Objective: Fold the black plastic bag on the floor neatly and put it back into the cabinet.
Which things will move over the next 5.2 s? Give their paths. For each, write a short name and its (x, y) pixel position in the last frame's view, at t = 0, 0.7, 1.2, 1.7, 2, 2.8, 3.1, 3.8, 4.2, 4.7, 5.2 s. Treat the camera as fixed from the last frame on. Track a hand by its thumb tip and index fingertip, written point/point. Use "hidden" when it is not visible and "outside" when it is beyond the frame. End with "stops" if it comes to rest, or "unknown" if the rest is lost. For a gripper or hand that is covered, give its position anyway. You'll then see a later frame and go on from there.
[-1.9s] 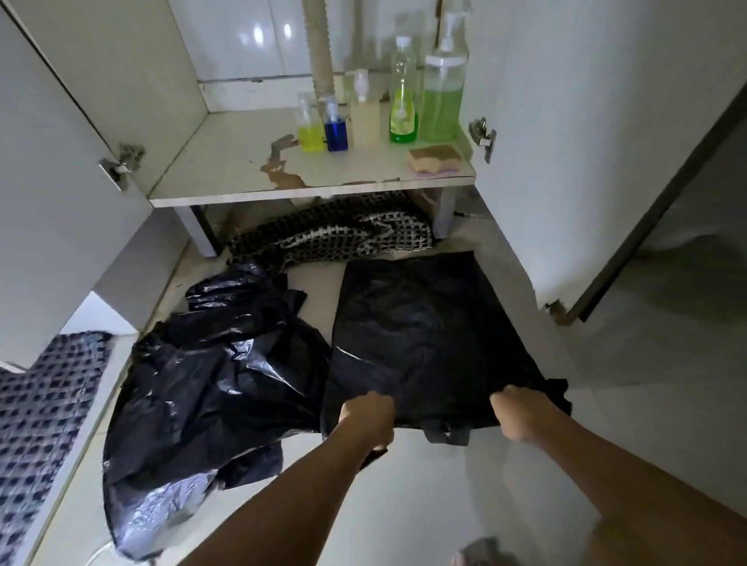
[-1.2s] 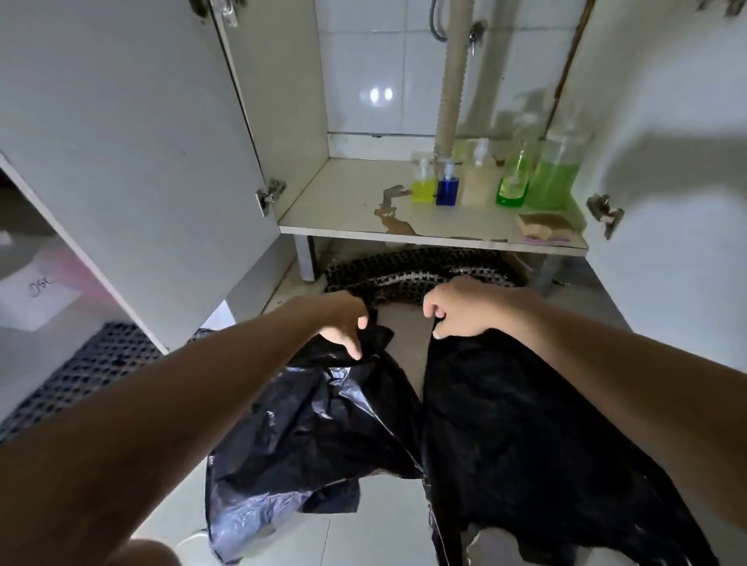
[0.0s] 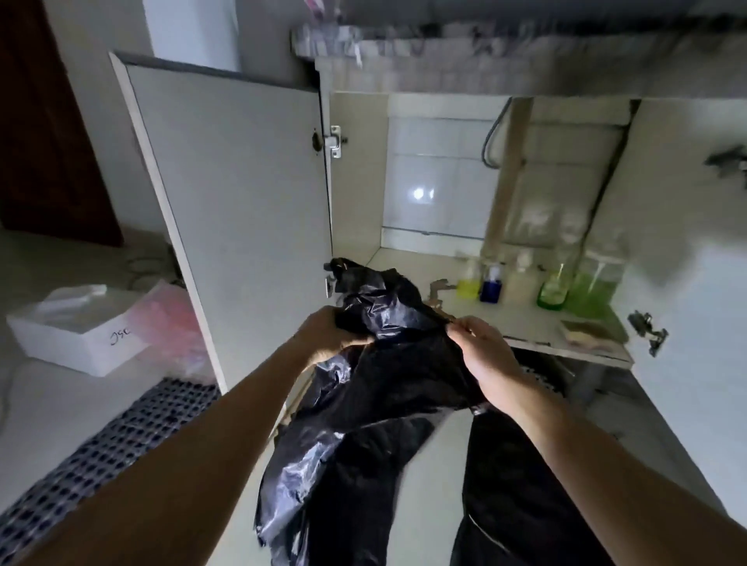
black plastic bag: (373, 373) (480, 402) (542, 432) (515, 434) (527, 440) (573, 441) (573, 398) (621, 551) (586, 551) (589, 561) (551, 565)
left hand: (376, 342)/(365, 339) (472, 355)/(481, 346) (477, 369)/(470, 298) (472, 387)/(470, 349) (450, 354)/(448, 334) (477, 373)/(477, 345) (501, 306)/(505, 300) (495, 521)/(494, 508) outside outside outside
right hand: (440, 325)/(446, 341) (531, 407)/(521, 340) (577, 351)/(599, 355) (560, 365)/(559, 356) (578, 379)/(593, 374) (618, 383)/(625, 374) (672, 354)/(675, 339) (678, 513)/(661, 513) outside outside outside

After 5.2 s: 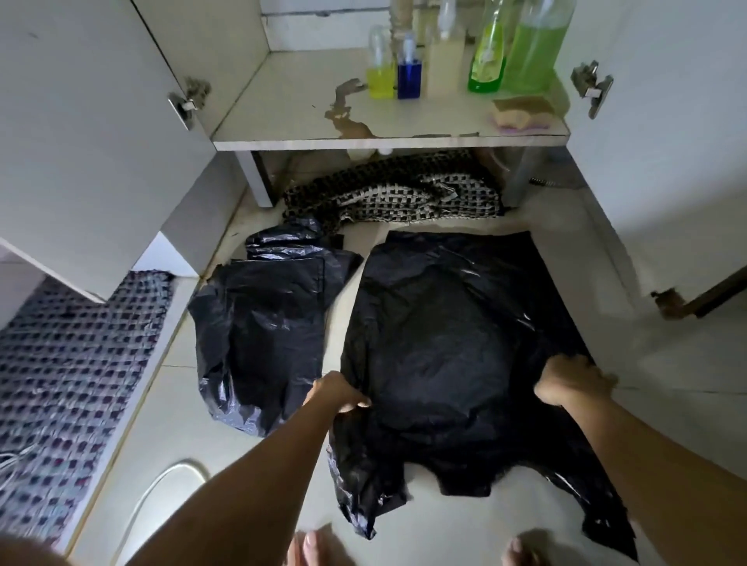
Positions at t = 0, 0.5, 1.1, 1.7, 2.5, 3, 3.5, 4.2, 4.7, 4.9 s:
black plastic bag: (455, 356) (407, 317) stops
black plastic bag: (263, 344) (245, 346) (231, 336) (210, 233) (462, 191) (429, 223) (382, 247) (370, 266) (361, 245) (320, 254)
left hand: (371, 404)/(341, 394) (242, 327)/(221, 312) (212, 351)/(212, 355) (237, 73)/(220, 86) (403, 191)/(362, 104) (382, 176)/(387, 135) (370, 169)/(390, 114) (370, 175)/(425, 129) (330, 157)/(317, 43) (354, 152)/(357, 83)
right hand: (546, 387)/(560, 370) (292, 367)/(306, 350) (294, 386)/(288, 389) (222, 123)/(253, 85) (506, 118)/(467, 78) (549, 184)/(513, 160) (465, 154)/(506, 19) (455, 177)/(448, 136) (558, 156)/(536, 149) (472, 158)/(471, 100)

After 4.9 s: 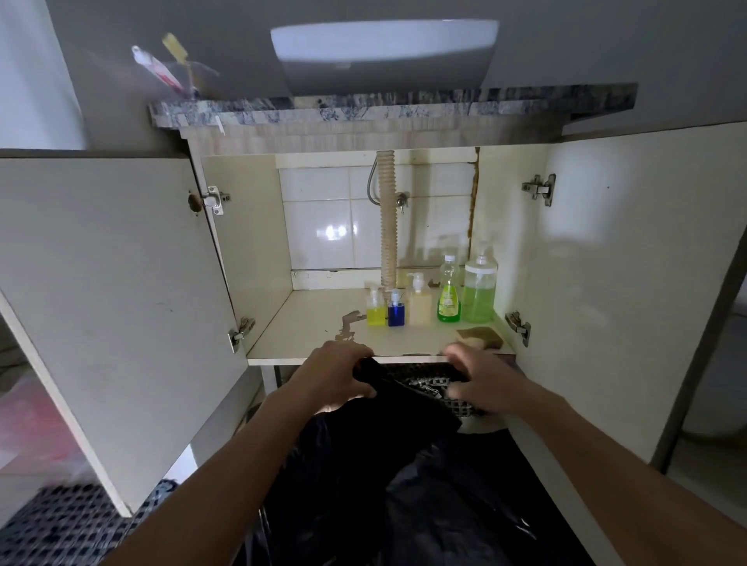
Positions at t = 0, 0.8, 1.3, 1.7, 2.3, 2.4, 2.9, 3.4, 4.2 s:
black plastic bag: (350, 461) (386, 477) (421, 463) (446, 400) (456, 514) (458, 548) (442, 519) stops
black plastic bag: (309, 503) (309, 503) (309, 503) (309, 503) (309, 503) (309, 503) (309, 503) (309, 503) (232, 479)
left hand: (376, 389)/(376, 348) (356, 412)/(352, 397) (376, 406)/(378, 387) (404, 348)/(400, 341) outside outside outside/(364, 560) (247, 562)/(234, 564) (278, 474)/(253, 489)
right hand: (448, 391)/(442, 354) (487, 401)/(463, 391) (492, 384)/(482, 388) (535, 337)/(524, 333) (541, 515)/(543, 522) outside outside/(444, 556) outside (262, 526)/(283, 529)

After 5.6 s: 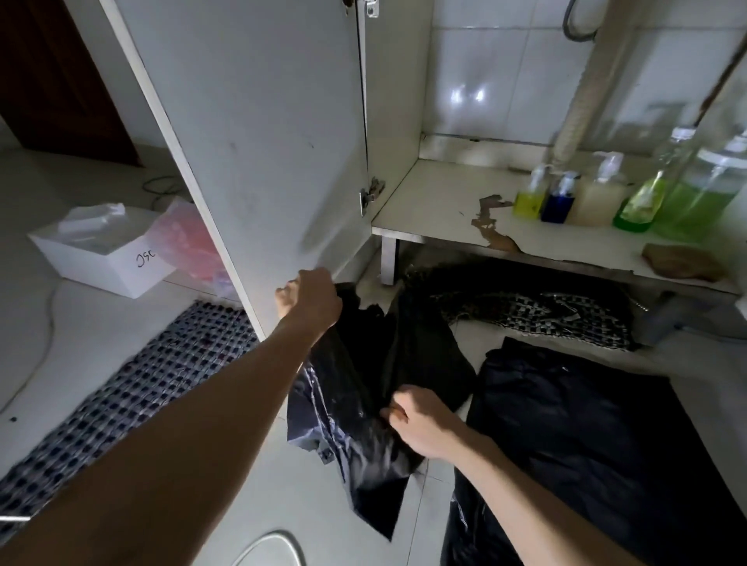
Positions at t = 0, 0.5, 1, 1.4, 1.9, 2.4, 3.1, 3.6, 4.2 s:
black plastic bag: (373, 391) (403, 338) (539, 315) (610, 379) (677, 411) (721, 400) (688, 399) (680, 335) (676, 424)
left hand: (324, 294)/(324, 285) (442, 187)/(438, 187) (656, 161)/(650, 163) (664, 192)/(653, 172) (542, 205)/(525, 107) (601, 265)/(609, 251) (543, 327)/(529, 301) (619, 190)/(599, 189) (562, 441)/(556, 421)
right hand: (386, 406)/(408, 422) (463, 280)/(472, 268) (630, 297)/(641, 195) (676, 342)/(668, 299) (746, 275)/outside (713, 385)/(693, 301) outside outside outside

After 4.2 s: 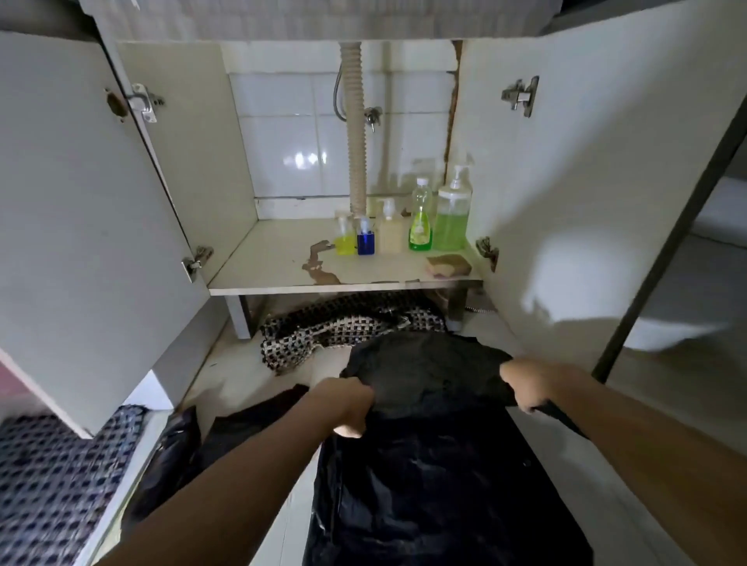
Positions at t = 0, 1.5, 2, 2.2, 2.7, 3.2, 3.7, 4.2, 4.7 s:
black plastic bag: (426, 379) (382, 433) stops
black plastic bag: (216, 443) (229, 451) (234, 340) (279, 267) (356, 352) (312, 338) (320, 369) (352, 369) (414, 344)
left hand: (355, 420)/(356, 407) (207, 494)/(196, 480) (244, 287)/(251, 308) (248, 286)/(245, 315) (298, 272)/(293, 287) (301, 247)/(323, 245) (286, 272)/(309, 279) (284, 267)/(282, 256) (364, 310)/(362, 279)
right hand: (508, 387)/(507, 384) (281, 488)/(276, 459) (282, 310)/(284, 312) (332, 241)/(335, 250) (426, 375)/(437, 352) (375, 300)/(385, 257) (386, 329)/(374, 263) (416, 289)/(425, 285) (408, 254)/(408, 251)

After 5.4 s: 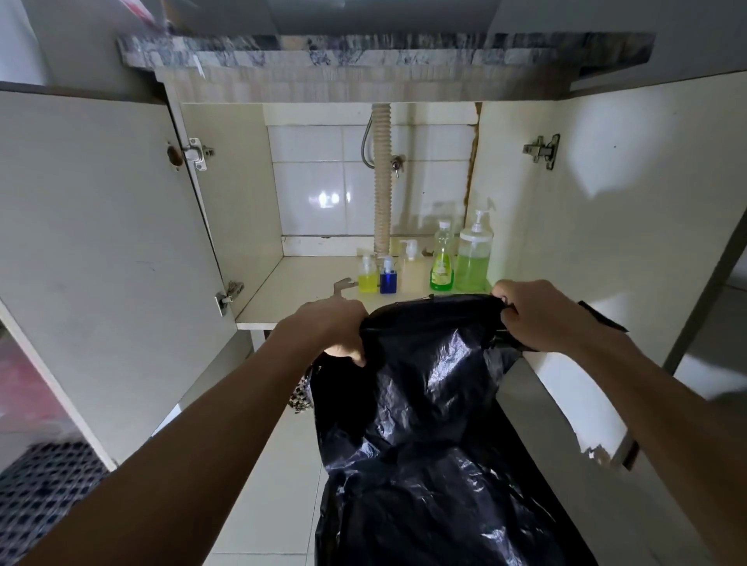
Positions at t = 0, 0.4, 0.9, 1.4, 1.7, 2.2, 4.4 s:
black plastic bag: (420, 373) (426, 384) (434, 369) (443, 527) (446, 529) (445, 537) (401, 472)
left hand: (365, 361)/(363, 335) (359, 298)/(361, 293) (371, 397)/(375, 379) outside/(383, 555) (366, 530)/(349, 497) outside (284, 441)/(286, 450)
right hand: (509, 308)/(501, 308) (493, 286)/(501, 289) (510, 360)/(521, 356) outside/(522, 557) (522, 532)/(538, 521) outside (499, 440)/(486, 428)

